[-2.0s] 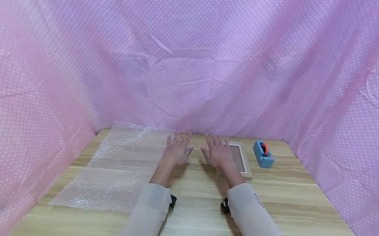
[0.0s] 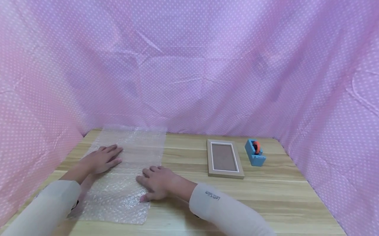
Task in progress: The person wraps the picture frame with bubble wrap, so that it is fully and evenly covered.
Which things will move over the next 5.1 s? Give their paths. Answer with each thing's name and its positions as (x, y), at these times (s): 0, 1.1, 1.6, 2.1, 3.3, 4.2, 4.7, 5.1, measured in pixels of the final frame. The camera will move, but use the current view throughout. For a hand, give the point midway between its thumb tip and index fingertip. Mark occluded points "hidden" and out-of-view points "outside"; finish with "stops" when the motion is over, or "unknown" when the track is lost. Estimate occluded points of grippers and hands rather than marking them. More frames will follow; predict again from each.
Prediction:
clear bubble wrap sheet: (121, 170) (141, 172) (152, 174) stops
left hand: (118, 155) (134, 159) (142, 163) unknown
right hand: (134, 191) (155, 194) (169, 195) (175, 194) (178, 184) (178, 181) (179, 182) (193, 168)

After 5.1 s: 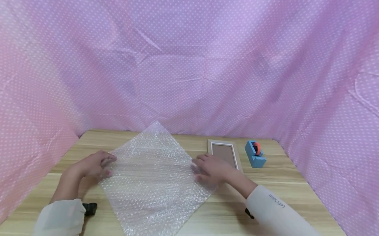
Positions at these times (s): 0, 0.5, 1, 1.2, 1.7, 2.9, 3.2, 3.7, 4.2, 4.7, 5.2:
wooden picture frame: (224, 157) (224, 157) (225, 158) (224, 159) (224, 158) (224, 150) (220, 145) (200, 146) (179, 154) (164, 165) (160, 174)
right hand: (192, 170) (218, 146) (225, 144) (227, 144) (229, 145) (233, 127) (231, 121) (213, 121) (191, 130) (177, 142) (172, 152)

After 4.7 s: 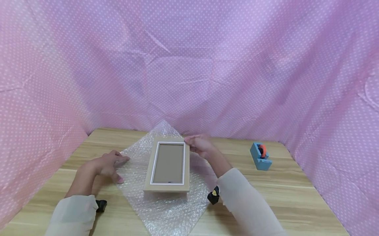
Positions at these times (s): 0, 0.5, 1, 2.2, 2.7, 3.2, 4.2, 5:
wooden picture frame: (169, 164) (166, 173) stops
left hand: (122, 171) (121, 172) (121, 172) (120, 173) (120, 173) (120, 173) (120, 172) (152, 180)
right hand: (182, 142) (178, 152) (180, 156) (210, 164) (213, 172) (193, 173) (158, 173) (164, 191)

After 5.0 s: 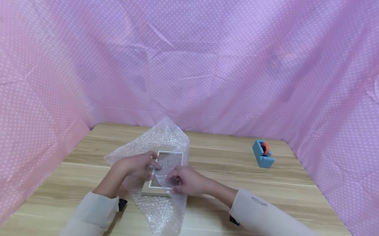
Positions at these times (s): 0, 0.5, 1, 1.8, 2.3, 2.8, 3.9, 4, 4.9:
clear bubble wrap sheet: (163, 172) (163, 172) (163, 171) (163, 172) (164, 171) (166, 172) (166, 173) (166, 173) (179, 173)
wooden picture frame: (167, 170) (167, 170) (167, 170) (167, 170) (167, 170) (167, 170) (167, 170) (167, 170) (179, 171)
left hand: (154, 176) (155, 177) (151, 168) (106, 163) (124, 149) (164, 149) (173, 171) (172, 171) (167, 175)
right hand: (167, 188) (176, 200) (179, 188) (179, 188) (179, 189) (179, 189) (179, 181) (180, 181) (191, 178)

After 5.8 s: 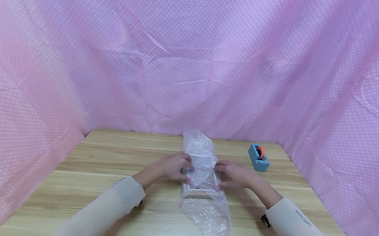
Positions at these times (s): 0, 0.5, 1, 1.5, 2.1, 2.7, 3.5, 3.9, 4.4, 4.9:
left hand: (191, 179) (194, 174) (189, 149) (192, 153) (193, 150) (193, 155) (194, 160) (192, 162) (190, 162) (189, 169)
right hand: (214, 180) (219, 182) (219, 182) (221, 182) (220, 181) (219, 180) (215, 154) (213, 160) (214, 162) (214, 165)

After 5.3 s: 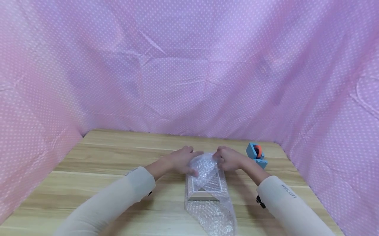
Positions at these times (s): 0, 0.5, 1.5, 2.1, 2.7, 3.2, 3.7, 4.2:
clear bubble wrap sheet: (206, 179) (206, 180) (205, 174) (203, 174) stops
left hand: (199, 166) (200, 170) (201, 170) (200, 169) (199, 169) (199, 170) (200, 181) (201, 184)
right hand: (215, 163) (211, 170) (214, 163) (216, 201) (217, 178) (214, 178) (215, 176) (208, 165)

